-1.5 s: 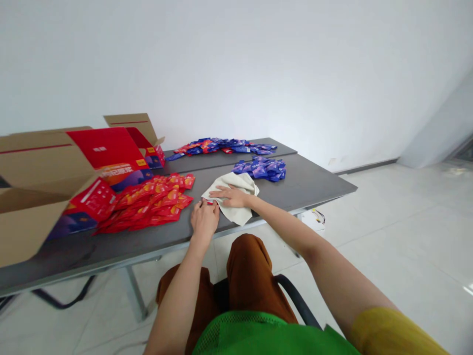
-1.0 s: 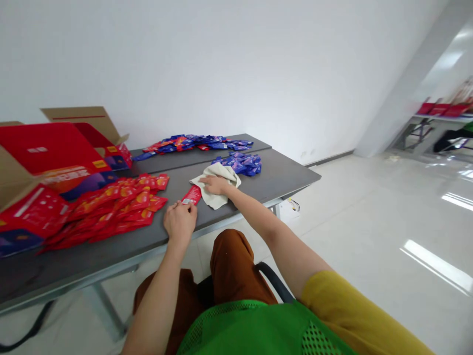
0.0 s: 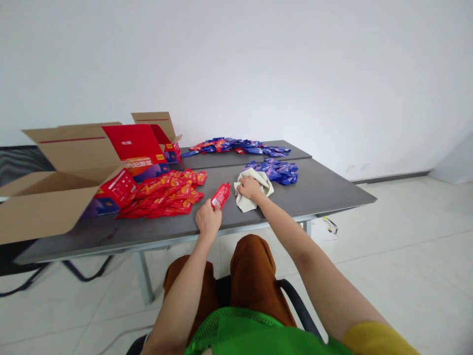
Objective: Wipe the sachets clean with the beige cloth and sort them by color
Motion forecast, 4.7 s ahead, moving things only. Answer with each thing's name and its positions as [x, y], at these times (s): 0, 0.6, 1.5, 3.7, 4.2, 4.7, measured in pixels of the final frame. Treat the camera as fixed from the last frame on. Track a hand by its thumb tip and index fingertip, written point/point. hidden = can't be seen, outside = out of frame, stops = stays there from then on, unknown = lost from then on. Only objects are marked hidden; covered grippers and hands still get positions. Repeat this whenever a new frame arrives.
beige cloth: [253, 188] [253, 189] [252, 190] hidden [252, 201] [255, 197]
red sachet: [220, 196] [154, 178] hidden hidden hidden hidden
blue sachet: hidden hidden hidden [228, 147] [227, 161] [225, 189]
left hand: [216, 205]/[215, 204] [152, 187]/[148, 177] [163, 177]/[160, 179] [229, 154]/[225, 156] [227, 168]/[225, 172] [226, 200]/[224, 205]

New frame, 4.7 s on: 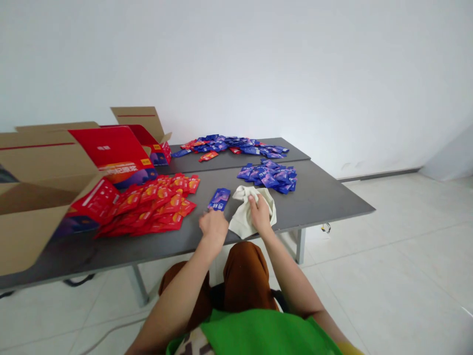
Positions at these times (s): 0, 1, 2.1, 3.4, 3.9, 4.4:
beige cloth: [251, 211] [229, 209] [230, 205] [229, 202] [233, 203] [230, 206]
blue sachet: [219, 200] hidden [215, 221] stops
left hand: [219, 214]/[218, 217] [224, 232]/[227, 226] stops
right hand: [249, 196]/[247, 198] [216, 215]/[209, 204] [217, 212]/[209, 200] [219, 207]/[209, 199] [221, 204]/[213, 199] [214, 210]/[207, 204]

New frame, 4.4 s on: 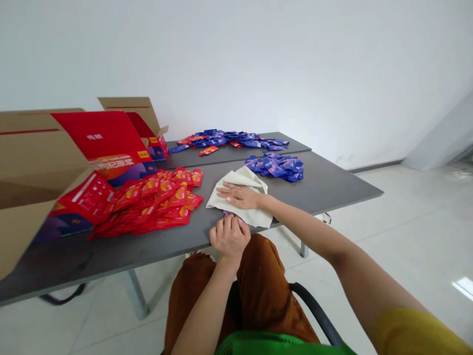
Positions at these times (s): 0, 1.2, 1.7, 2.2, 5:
beige cloth: [242, 195] [253, 192] [260, 189] [243, 221] [243, 217]
left hand: [240, 221]/[240, 218] [254, 232]/[243, 219] [207, 192]/[205, 195] unknown
right hand: [226, 200]/[216, 195] [240, 182]/[243, 189] [266, 165]/[256, 173] [216, 219]/[212, 205] [205, 222]/[204, 202]

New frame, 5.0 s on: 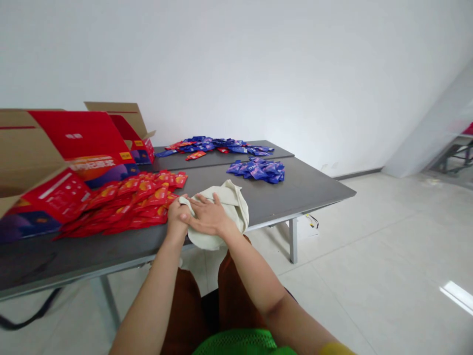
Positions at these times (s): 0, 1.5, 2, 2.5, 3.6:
beige cloth: [218, 212] [225, 214] [217, 203] [209, 191] [209, 191]
blue sachet: hidden [189, 192] [186, 194] [195, 190] [292, 175]
left hand: [189, 203]/[190, 196] [198, 198]/[196, 203] [185, 193]/[180, 200] [198, 194]/[199, 202] [208, 202]/[208, 200]
right hand: [180, 217]/[183, 200] [196, 192]/[208, 205] unknown

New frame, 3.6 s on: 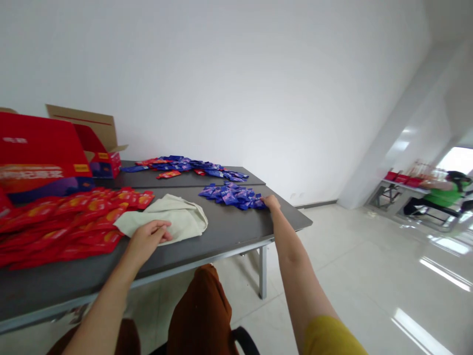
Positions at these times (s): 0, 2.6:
beige cloth: [166, 219] [204, 206]
red sachet: [169, 175] [178, 178]
left hand: [170, 227]/[171, 225] [182, 180]/[182, 177]
right hand: [263, 196]/[267, 199] [189, 230]/[196, 225]

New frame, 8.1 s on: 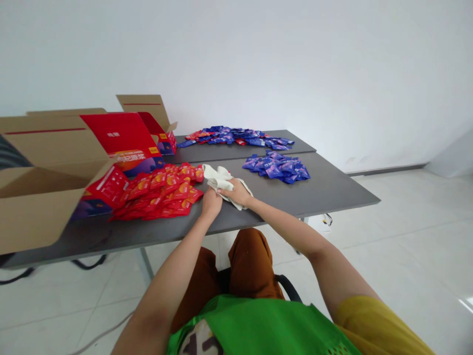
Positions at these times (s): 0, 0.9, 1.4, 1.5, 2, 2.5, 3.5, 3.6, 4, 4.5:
beige cloth: [225, 184] [224, 186] [235, 179] [236, 180] [218, 182] [226, 187] [224, 187] [228, 189] [223, 181] [246, 183]
red sachet: hidden hidden [212, 186] [218, 185] [223, 195] [213, 195] [211, 195] [211, 195] [214, 193] [216, 191]
left hand: [219, 190]/[221, 185] [220, 198]/[216, 204] [220, 205]/[214, 192] [222, 207]/[220, 194] [228, 204]/[227, 208] [220, 207]/[223, 201] [220, 206]/[224, 202] [220, 207]/[224, 204] [218, 207]/[222, 202] [220, 200]/[214, 192]
right hand: [218, 192]/[219, 189] [224, 199]/[224, 194] [233, 182]/[236, 182] [234, 182]/[237, 182] [214, 189]/[213, 177] [222, 194]/[223, 187] [218, 196]/[222, 185] [222, 197]/[227, 188] [212, 185]/[222, 178] [237, 187]/[245, 183]

